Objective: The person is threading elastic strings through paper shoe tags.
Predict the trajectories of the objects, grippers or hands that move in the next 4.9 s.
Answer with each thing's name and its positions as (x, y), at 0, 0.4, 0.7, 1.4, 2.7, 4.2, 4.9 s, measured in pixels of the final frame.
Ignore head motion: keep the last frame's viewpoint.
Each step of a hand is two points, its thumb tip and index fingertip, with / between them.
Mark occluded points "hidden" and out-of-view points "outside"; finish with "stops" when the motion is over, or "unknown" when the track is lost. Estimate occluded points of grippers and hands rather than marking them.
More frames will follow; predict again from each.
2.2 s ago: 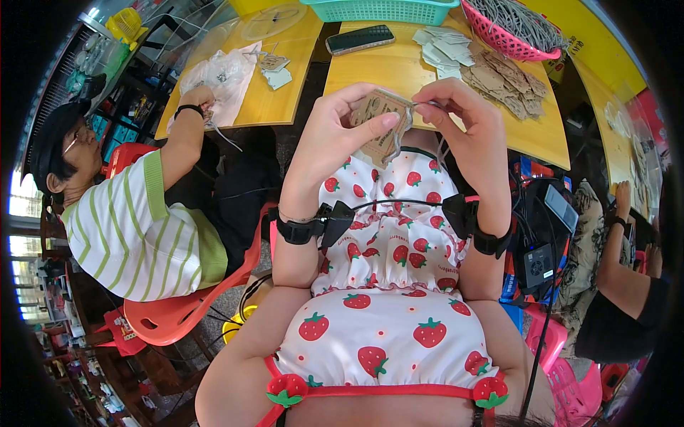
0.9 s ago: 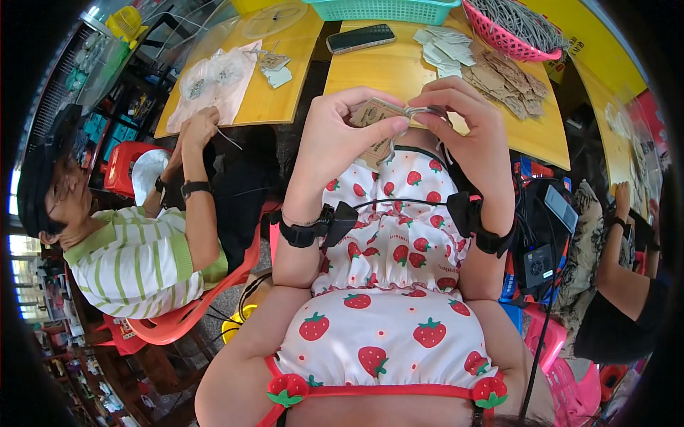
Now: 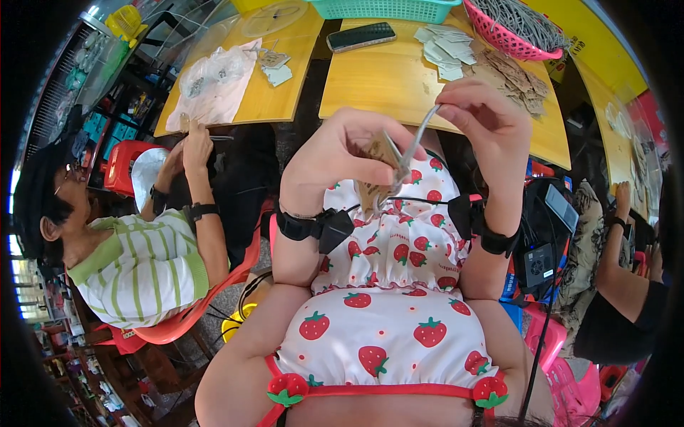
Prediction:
stack of brown paper shoe tags: (378, 171) (376, 123) (377, 116) (393, 123) (393, 142) (404, 155) (416, 175)
gray elastic string: (418, 137) (395, 83) (404, 82) (401, 105) (409, 106) (441, 98) (465, 98)
left hand: (397, 181)/(414, 149) (400, 115)/(395, 71) (401, 114)/(404, 80) (412, 126)/(419, 88) (406, 131)/(395, 99) (424, 134)/(426, 109) (440, 154)/(454, 138)
right hand: (440, 109)/(439, 98) (432, 103)/(426, 93) (426, 110)/(428, 96) (432, 111)/(432, 100) (424, 116)/(425, 106) (443, 91)/(441, 90) (475, 85)/(469, 89)

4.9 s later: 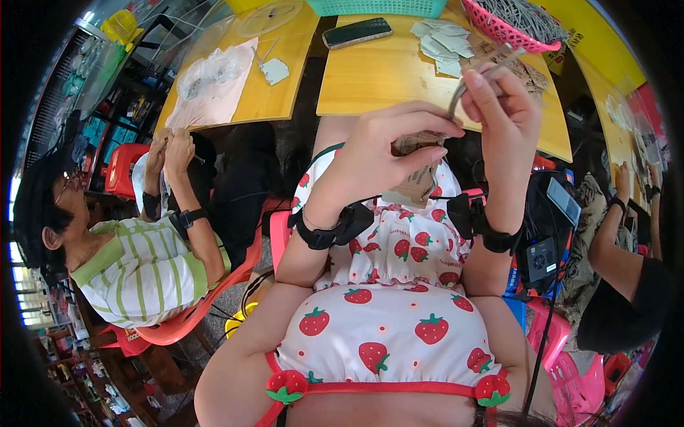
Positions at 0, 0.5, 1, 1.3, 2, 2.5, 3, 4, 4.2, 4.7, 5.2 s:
stack of brown paper shoe tags: (415, 169) (411, 169) (399, 142) (407, 128) (398, 105) (398, 55) (266, 64) (257, 66) stops
gray elastic string: (462, 90) (462, 99) (468, 90) (477, 82) (407, 39) (308, 41) (257, 52) (262, 55) stops
left hand: (438, 147)/(452, 130) (432, 155)/(445, 140) (420, 143)/(420, 89) (413, 137)/(408, 88) (405, 102)/(375, 74) (429, 162)/(423, 151) (412, 129)/(404, 120) (388, 177)/(382, 170) (374, 180)/(373, 167) (364, 176)/(368, 168) (375, 202)/(388, 198)
right hand: (471, 76)/(466, 80) (493, 72)/(486, 71) (504, 68)/(495, 69) (517, 71)/(510, 72) (423, 107)/(422, 104) (415, 62)/(416, 56) (267, 67)/(270, 59) (508, 92)/(515, 79) (508, 94)/(516, 81) (515, 97)/(523, 86) (517, 96)/(525, 91)

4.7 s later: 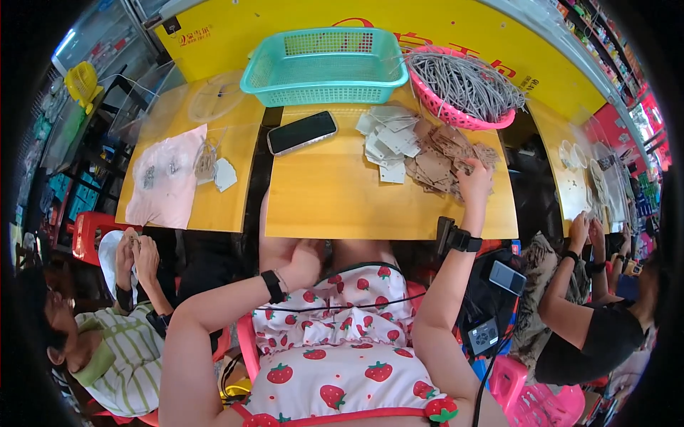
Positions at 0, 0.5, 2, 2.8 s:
left hand: (313, 270)/(316, 260) (325, 295)/(337, 289) (317, 291)/(317, 290) (316, 287)/(321, 281)

